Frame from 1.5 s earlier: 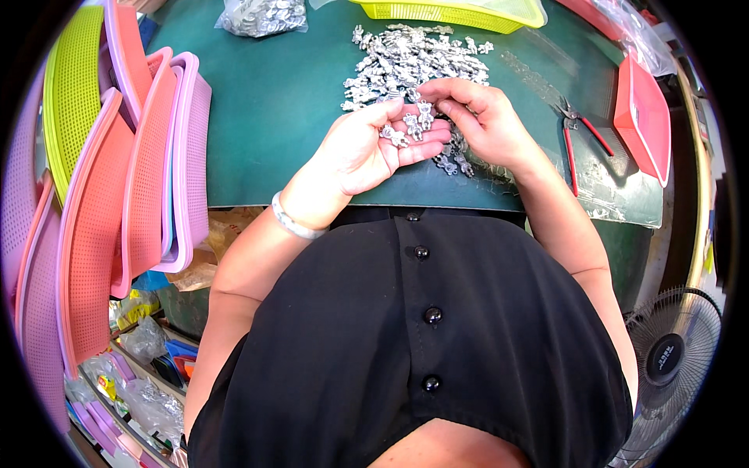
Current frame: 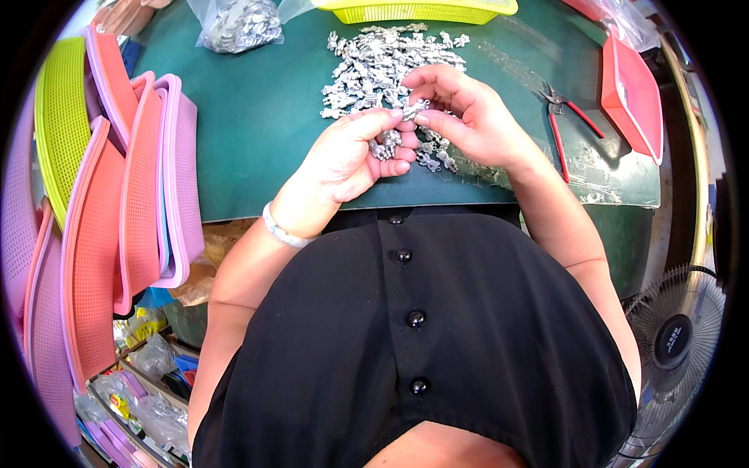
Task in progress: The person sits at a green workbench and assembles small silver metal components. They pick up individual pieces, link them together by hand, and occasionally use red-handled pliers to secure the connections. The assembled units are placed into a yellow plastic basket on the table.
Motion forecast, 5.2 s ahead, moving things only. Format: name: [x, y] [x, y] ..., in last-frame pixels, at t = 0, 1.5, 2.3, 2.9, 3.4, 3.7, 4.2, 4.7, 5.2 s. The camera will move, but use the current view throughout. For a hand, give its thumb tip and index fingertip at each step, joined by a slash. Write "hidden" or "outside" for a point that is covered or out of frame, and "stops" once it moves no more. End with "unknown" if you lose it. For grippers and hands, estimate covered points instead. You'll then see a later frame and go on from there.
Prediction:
bunch of small silver metal pieces: [385, 144] [384, 144] [387, 149] [387, 148] [387, 146] [388, 141] [394, 89] hidden hidden
left hand: [392, 111]/[406, 126] [391, 113]/[403, 125] [400, 125]/[402, 118] [398, 124]/[404, 120] [396, 124]/[402, 116] [395, 112]/[406, 115] [404, 52]/[416, 71] outside [398, 52]/[401, 56]
right hand: [422, 115]/[407, 84] [424, 106]/[413, 94] [425, 109]/[411, 89] [428, 103]/[409, 90] [420, 115]/[406, 85] [420, 115]/[406, 82] [430, 91]/[421, 68] [456, 70]/[447, 49] [425, 51]/[410, 33]

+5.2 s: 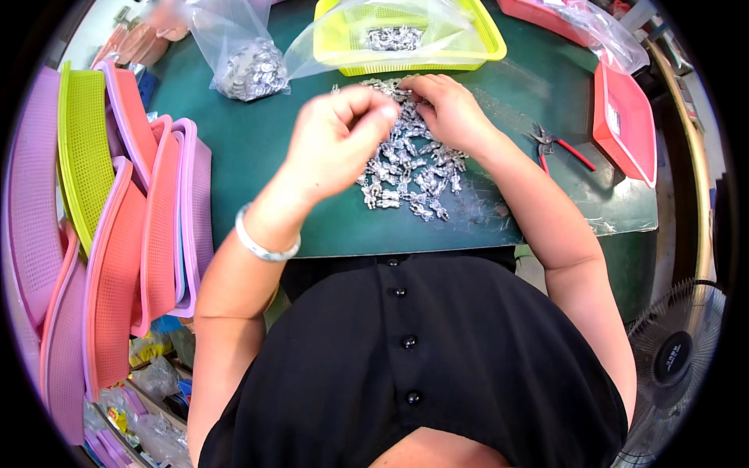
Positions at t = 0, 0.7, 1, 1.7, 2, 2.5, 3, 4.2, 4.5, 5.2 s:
small silver metal piece: hidden [405, 127] [402, 132] [393, 146] [391, 150] [393, 155] [395, 159] [387, 141] stops
small silver metal piece: hidden hidden hidden hidden hidden [420, 125] [413, 131] [408, 120] [407, 118] [405, 129]
left hand: [391, 114]/[395, 116] [394, 118]/[396, 121] [387, 119]/[390, 124] [392, 136]/[402, 129] [397, 143]/[402, 135] [406, 138]/[410, 131] [398, 131]/[413, 141] [375, 130]/[394, 116] [374, 132]/[392, 115] [381, 136]/[393, 120]
right hand: [421, 103]/[406, 86] [421, 123]/[407, 96] [433, 122]/[419, 99] [435, 117]/[421, 92] [433, 117]/[417, 99] [429, 111]/[419, 89] [429, 113]/[418, 95] [420, 134]/[409, 100] [420, 133]/[410, 101] [425, 135]/[408, 111]

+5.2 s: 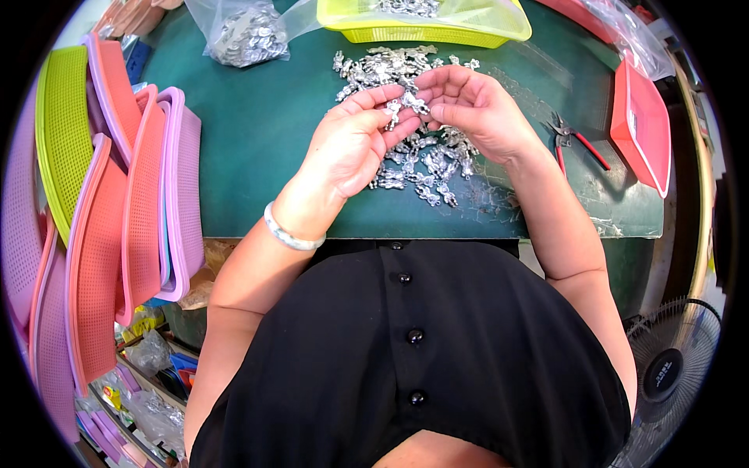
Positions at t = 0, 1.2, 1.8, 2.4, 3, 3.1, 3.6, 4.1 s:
small silver metal piece: [392, 113] [396, 117] [394, 116] [391, 115] [371, 137] [373, 137] hidden hidden
left hand: [387, 109]/[401, 92] [393, 99]/[412, 85] [396, 98]/[415, 86] [370, 85]/[412, 80] [384, 109]/[394, 99] [386, 109]/[396, 101] [395, 112]/[401, 104] [392, 104]/[397, 99]
right hand: [436, 111]/[419, 84] [422, 122]/[411, 90] [425, 123]/[412, 90] [452, 93]/[440, 68] [442, 103]/[429, 83] [444, 103]/[432, 82] [433, 99]/[429, 72] [435, 95]/[425, 75]

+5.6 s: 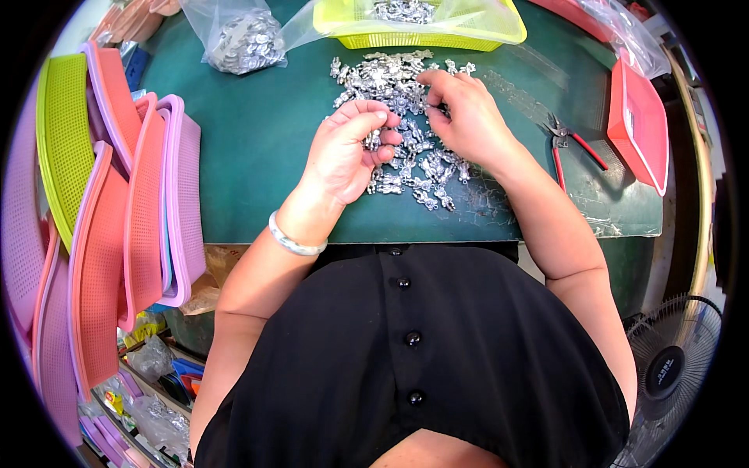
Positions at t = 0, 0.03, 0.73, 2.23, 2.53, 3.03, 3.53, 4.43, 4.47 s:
small silver metal piece: hidden hidden [408, 113] [405, 118] [401, 118] [368, 145] hidden hidden hidden
small silver metal piece: hidden hidden hidden hidden hidden hidden [406, 133] [407, 117] [407, 117]
left hand: [381, 109]/[387, 109] [382, 110]/[387, 110] [392, 116]/[395, 110] [396, 122]/[396, 98] [387, 117]/[395, 107] [375, 117]/[380, 111] [394, 123]/[394, 118] [394, 114]/[393, 112] [394, 114]/[393, 111]
right hand: [439, 108]/[424, 83] [438, 109]/[424, 83] [430, 108]/[418, 72] [425, 117]/[414, 81] [427, 112]/[415, 81] [427, 136]/[403, 101] [426, 136]/[403, 94] [423, 119]/[407, 85] [423, 120]/[407, 85]

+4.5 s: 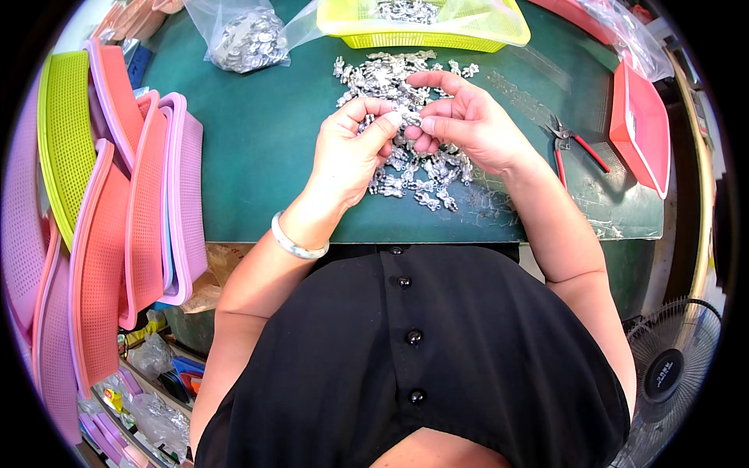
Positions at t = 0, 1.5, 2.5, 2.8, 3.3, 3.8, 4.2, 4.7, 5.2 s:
small silver metal piece: [410, 118] [393, 109] hidden hidden hidden hidden hidden hidden hidden
small silver metal piece: hidden hidden hidden [400, 120] [408, 115] [508, 126] [552, 164] stops
left hand: [397, 115]/[396, 112] [373, 111]/[384, 102] [382, 120]/[383, 115] [394, 122]/[394, 118] [394, 116]/[398, 119] [391, 99]/[406, 97] outside outside [414, 111]/[423, 116]
right hand: [426, 121]/[410, 86] [428, 116]/[420, 70] [422, 120]/[405, 99] [420, 120]/[404, 90] [424, 118]/[412, 75] [520, 121]/[507, 106] [547, 140]/[540, 126] [474, 115]/[457, 88] [458, 121]/[438, 82]

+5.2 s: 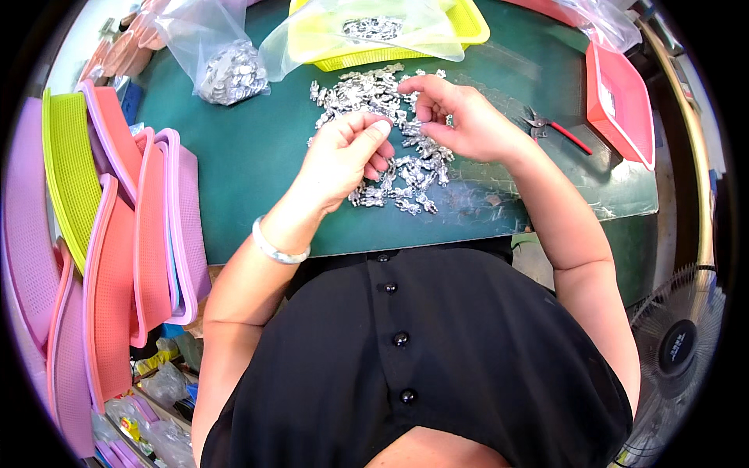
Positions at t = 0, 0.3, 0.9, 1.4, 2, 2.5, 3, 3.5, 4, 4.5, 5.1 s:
small silver metal piece: hidden [391, 138] [392, 141] [464, 14] hidden hidden hidden hidden hidden hidden hidden
small silver metal piece: hidden hidden hidden hidden hidden hidden [414, 119] [404, 139] [406, 142] [402, 139] [382, 141]
left hand: [383, 124]/[393, 128] [379, 136]/[387, 140] [379, 141]/[388, 140] [373, 151]/[384, 152] [347, 164]/[358, 160] [365, 158]/[376, 156] [380, 149]/[387, 143] [390, 144]/[399, 146] [390, 145]/[401, 145] [391, 145]/[390, 133] [366, 139]/[378, 133]
right hand: [429, 127]/[404, 93] [405, 139]/[381, 94] [405, 143]/[389, 97] [480, 22]/outside outside [454, 115]/[452, 102] [419, 112]/[411, 98] [415, 124]/[401, 111] [416, 129]/[402, 110] [420, 137]/[402, 110] [441, 117]/[423, 96]

